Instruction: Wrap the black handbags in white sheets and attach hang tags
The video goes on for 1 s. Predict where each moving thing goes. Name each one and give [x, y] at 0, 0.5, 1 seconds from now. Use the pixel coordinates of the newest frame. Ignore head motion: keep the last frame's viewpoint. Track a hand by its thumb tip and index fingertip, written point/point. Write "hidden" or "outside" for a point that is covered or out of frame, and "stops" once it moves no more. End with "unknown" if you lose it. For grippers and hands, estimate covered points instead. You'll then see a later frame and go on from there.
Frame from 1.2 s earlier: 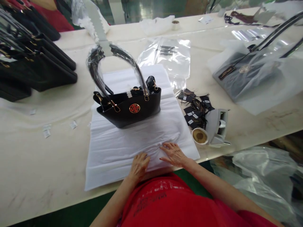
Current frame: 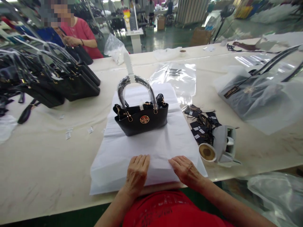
black handbag with gold emblem: [143, 120] [143, 120] [145, 129]
white wrapping sheet: [148, 145] [141, 143] [113, 142]
left hand: [144, 162]/[150, 158] [144, 151]/[147, 156] [137, 151]/[138, 161]
right hand: [174, 166]/[169, 167] [137, 95]/[141, 80] [136, 89]/[143, 94]

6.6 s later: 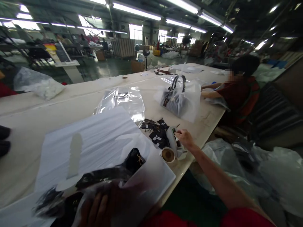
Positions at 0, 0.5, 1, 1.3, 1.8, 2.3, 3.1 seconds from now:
black handbag with gold emblem: [102, 195] [103, 193] [104, 191] [104, 190] [102, 190] [100, 189] [99, 193]
white wrapping sheet: [123, 189] [120, 190] [118, 191] [116, 191] [103, 197] [101, 197] [107, 192]
piece of clear tape: hidden [181, 148] [186, 167] [185, 173] [108, 196] [109, 183] hidden
right hand: [174, 133]/[174, 133] [181, 146]/[182, 149] [187, 161]/[186, 164] [185, 172]/[186, 175] [105, 201]/[110, 205] [107, 182]/[115, 194] [117, 183]/[122, 189]

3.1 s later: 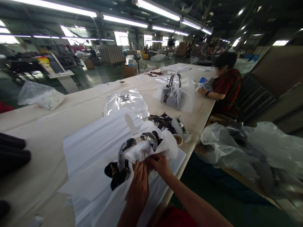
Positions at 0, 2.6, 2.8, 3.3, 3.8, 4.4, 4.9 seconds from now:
black hang tag with string: hidden [178, 119] [182, 135] [161, 178] [138, 174] [129, 178] [128, 183]
right hand: [147, 159]/[150, 163] [174, 110]/[174, 112] [173, 122]/[172, 124] [157, 165]/[160, 170] [134, 164]/[134, 167] [128, 170]/[126, 172] [134, 178]/[134, 176]

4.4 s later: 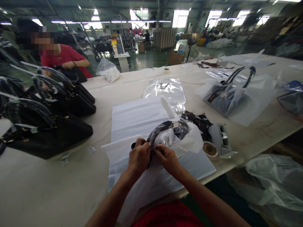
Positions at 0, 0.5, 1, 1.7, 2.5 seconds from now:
black hang tag with string: [153, 158] [152, 161] [167, 177] [161, 164] [158, 154]
left hand: [148, 147]/[150, 149] [140, 157]/[144, 161] [157, 174]/[157, 179] [155, 181]/[151, 185] [153, 175]/[154, 167]
right hand: [155, 151]/[153, 151] [157, 159]/[157, 158] [166, 174]/[164, 162] [162, 170]/[162, 162] [156, 165]/[152, 169]

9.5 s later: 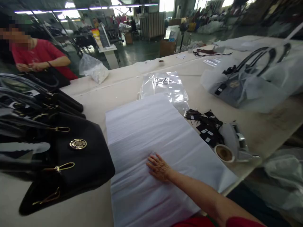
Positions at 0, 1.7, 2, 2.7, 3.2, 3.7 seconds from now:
white wrapping sheet: [156, 154] [156, 154] [156, 154] [161, 163] [169, 168] [153, 145]
right hand: [149, 173]/[145, 164] [220, 178]/[213, 174] [205, 198]/[197, 181] [201, 183]/[194, 177] [201, 160]/[192, 159] [163, 122]/[160, 121]

